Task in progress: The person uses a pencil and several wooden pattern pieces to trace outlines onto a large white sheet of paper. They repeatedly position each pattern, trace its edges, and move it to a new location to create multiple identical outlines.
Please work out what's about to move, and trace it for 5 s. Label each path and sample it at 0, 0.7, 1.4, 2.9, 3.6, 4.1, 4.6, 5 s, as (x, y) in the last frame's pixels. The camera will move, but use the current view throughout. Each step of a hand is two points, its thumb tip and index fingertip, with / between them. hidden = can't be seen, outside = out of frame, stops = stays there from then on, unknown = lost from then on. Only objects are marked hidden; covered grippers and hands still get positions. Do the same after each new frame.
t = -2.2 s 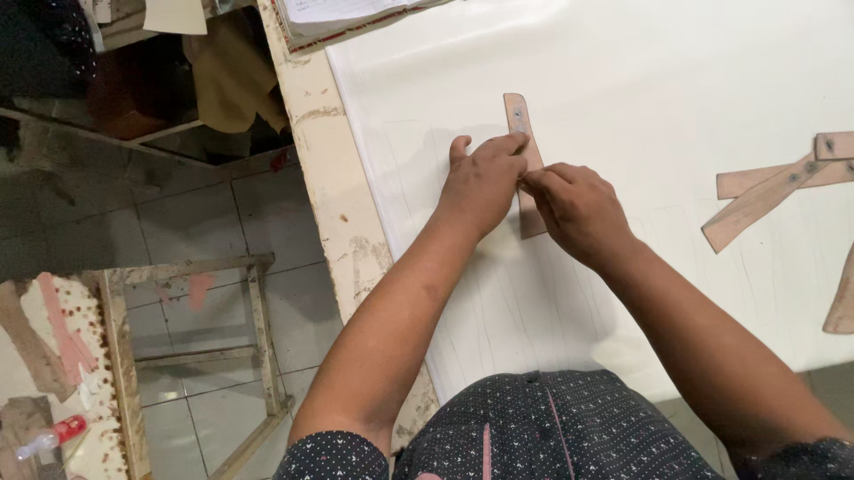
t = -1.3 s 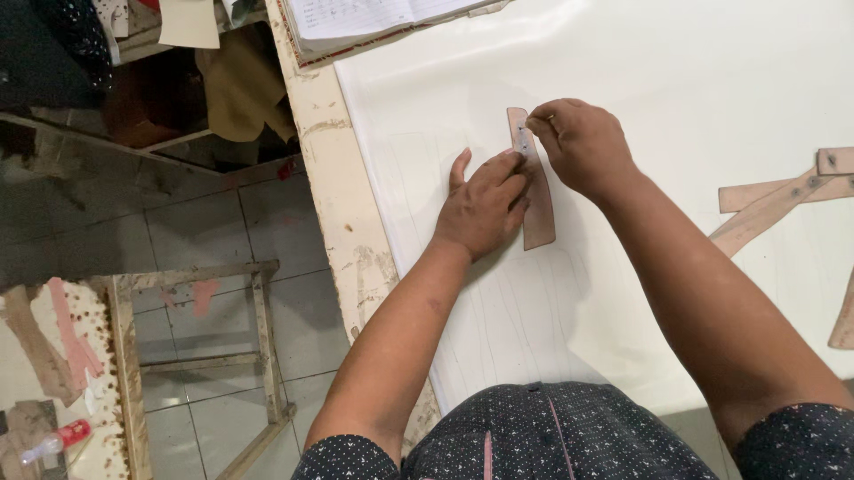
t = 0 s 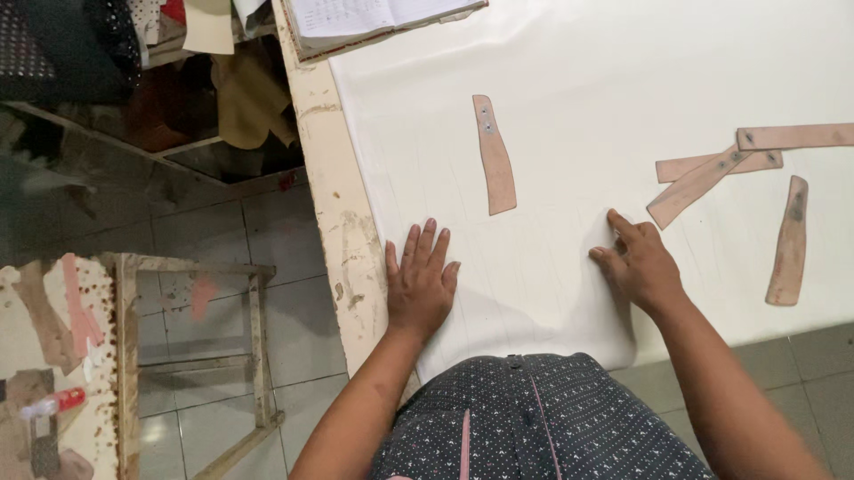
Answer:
tapered pink-brown pattern piece with red writing: (495, 156) (495, 156) (509, 126) (522, 140) stops
thin yellow pencil: hidden hidden hidden hidden hidden hidden (554, 174) (539, 164)
left hand: (455, 265)/(443, 232) (452, 260)/(433, 224) (450, 269)/(433, 234) (520, 190)/(504, 142) (522, 190)/(505, 151) (525, 189)/(509, 152) (527, 191)/(508, 154) (527, 196)/(524, 173)
right hand: (592, 250)/(611, 211) (586, 246)/(604, 203) (509, 164)/(535, 109) (542, 190)/(532, 156) (541, 191)/(534, 157) (541, 191)/(534, 157) (542, 190)/(535, 157) (549, 148)/(539, 139)

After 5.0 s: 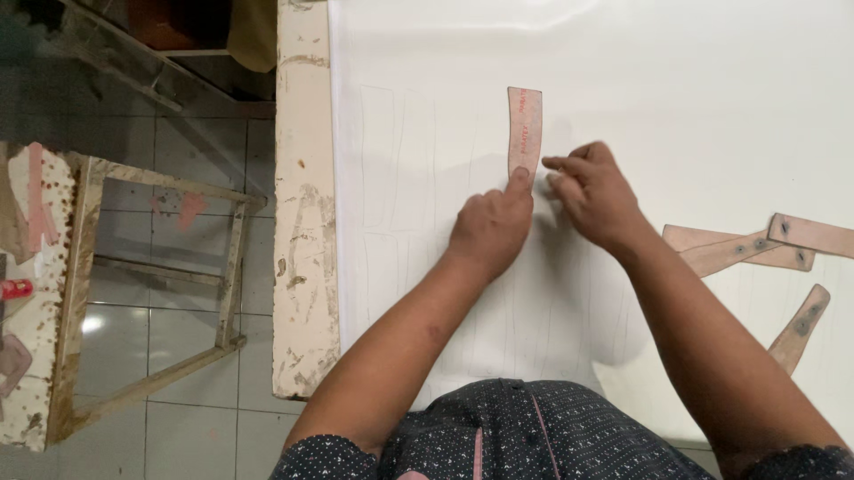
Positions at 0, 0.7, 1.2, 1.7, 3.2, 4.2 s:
thin yellow pencil: (536, 185) (512, 158) (515, 76) (518, 84) (521, 232) (532, 177)
left hand: (515, 214)/(520, 188) (534, 214)/(523, 183) (523, 209)/(522, 198) (518, 203)/(524, 190) (520, 216)/(523, 180) (509, 173)/(517, 177)
right hand: (551, 171)/(545, 157) (506, 152)/(516, 154) (506, 73)/(509, 77) (515, 76)/(515, 75) (525, 237)/(527, 231) (537, 175)/(541, 173)

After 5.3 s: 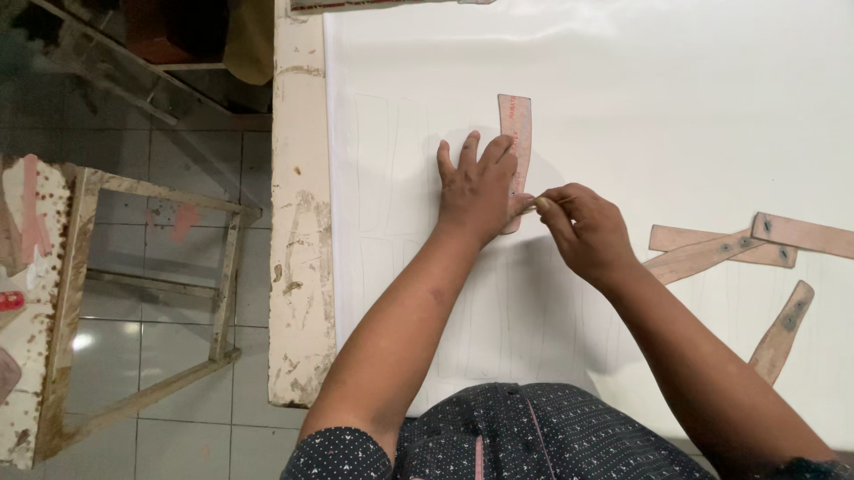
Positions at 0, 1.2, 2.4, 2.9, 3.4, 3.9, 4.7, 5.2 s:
tapered pink-brown pattern piece with red writing: (515, 161) (560, 166) (551, 167) stops
thin yellow pencil: (531, 205) (595, 188) (578, 198) (576, 200) (576, 198) (529, 212) (553, 92) (571, 129)
left hand: (525, 197)/(509, 166) (532, 211)/(533, 176) (533, 212)/(536, 181) (532, 214)/(535, 182) (534, 214)/(543, 201) (565, 273)/(574, 241) (568, 211)/(562, 203) (538, 218)/(552, 170)
right hand: (542, 204)/(545, 203) (571, 196)/(576, 198) (567, 213)/(567, 188) (566, 215)/(566, 189) (567, 218)/(568, 192) (531, 206)/(536, 205) (548, 76)/(551, 79) (577, 124)/(578, 125)

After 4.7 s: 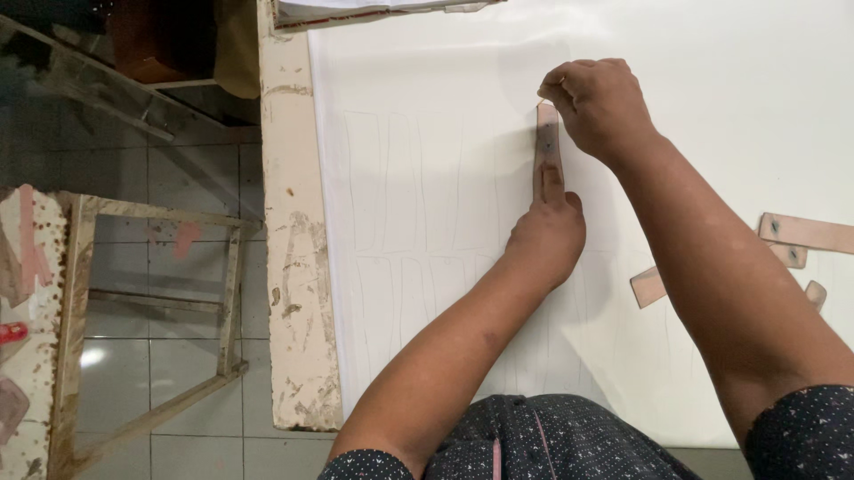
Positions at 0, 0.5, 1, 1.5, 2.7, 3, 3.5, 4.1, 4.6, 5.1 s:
tapered pink-brown pattern piece with red writing: (548, 164) (547, 171) (543, 174) (543, 174) (547, 177) (545, 175) (590, 162) (598, 171) (588, 172) (577, 172)
thin yellow pencil: (543, 99) (564, 133) (562, 243) (538, 247) (556, 125) (594, 161) (598, 166) (603, 173) (614, 168) (604, 184)
left hand: (565, 216)/(559, 208) (535, 224)/(547, 175) (537, 233)/(539, 199) (544, 234)/(543, 197) (547, 240)/(544, 197) (545, 239)/(541, 175) (537, 233)/(516, 160) (436, 185)/(413, 158) (515, 210)/(509, 176) (566, 226)/(563, 171)
right hand: (537, 83)/(541, 85) (570, 128)/(571, 130) (570, 247)/(573, 245) (546, 253)/(544, 245) (565, 117)/(566, 115) (588, 170)/(574, 166) (615, 151)/(607, 153) (598, 170)/(608, 160) (594, 174)/(621, 154) (591, 212)/(594, 176)

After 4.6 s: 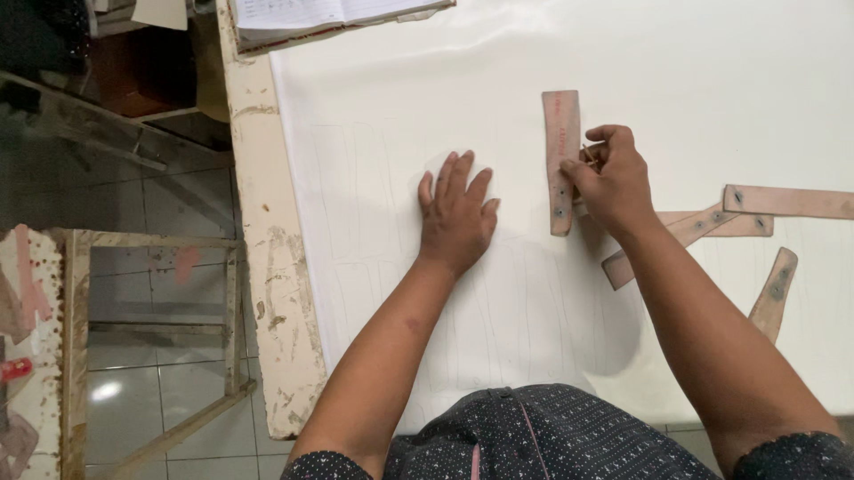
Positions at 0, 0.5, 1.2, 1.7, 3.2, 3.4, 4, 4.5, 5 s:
thin yellow pencil: (587, 153) (579, 170) (579, 175) (578, 176) (532, 94) (534, 91) (570, 114) (573, 227) (555, 239)
left hand: (494, 204)/(484, 171) (544, 215)/(536, 161) (544, 218)/(537, 164) (544, 217)/(536, 164) (555, 219)/(556, 209) (554, 218)/(554, 210) (554, 210)/(557, 190) (548, 216)/(554, 180) (541, 198)/(551, 190)
right hand: (567, 161)/(593, 139) (569, 199)/(568, 163) (567, 202)/(565, 169) (558, 208)/(564, 169) (527, 83)/(532, 81) (526, 77)/(531, 76) (574, 105)/(576, 104) (580, 232)/(584, 226) (561, 247)/(562, 239)

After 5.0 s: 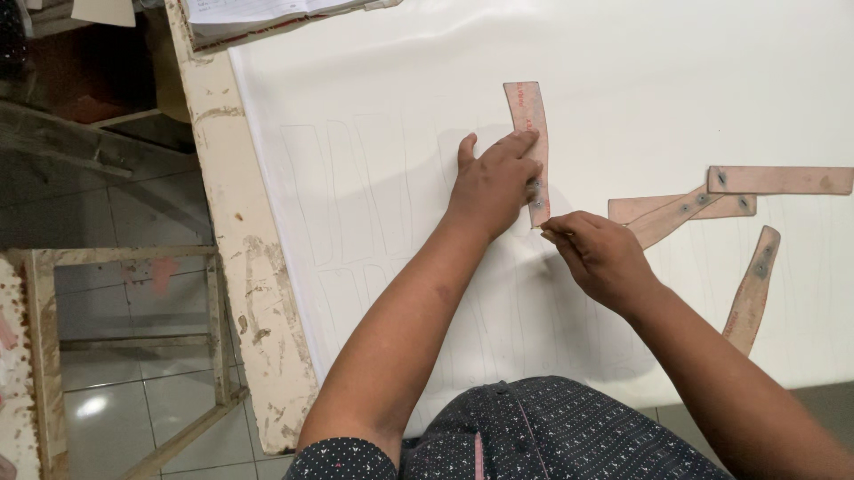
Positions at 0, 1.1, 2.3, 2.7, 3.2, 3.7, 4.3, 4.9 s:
thin yellow pencil: (542, 229) (552, 202) hidden hidden hidden hidden hidden hidden
tapered brown pattern piece with dark smudge: (750, 293) (750, 293) (750, 293) (750, 293) outside (831, 373) hidden hidden
tapered brown pattern piece with two holes: (663, 220) (663, 220) (677, 235) (688, 225) (688, 225) (688, 225) (664, 224) (689, 202)
straight brown pattern strip: (671, 208) (671, 208) (741, 226) (738, 207) stops
straight brown pattern strip: (779, 180) (779, 180) (821, 198) (848, 196) stops
left hand: (525, 187)/(535, 179) (530, 188)/(524, 176) (521, 187)/(531, 148) (517, 185)/(525, 146) (512, 186)/(524, 144) (522, 174)/(509, 123) (385, 164)/(353, 142) (459, 177)/(445, 151)
right hand: (548, 238)/(548, 229) (563, 200)/(564, 197) (661, 224)/(668, 195) (683, 242)/(700, 201) (729, 337)/(733, 294) (750, 338)/(760, 318) (658, 247)/(659, 206) (675, 220)/(689, 190)

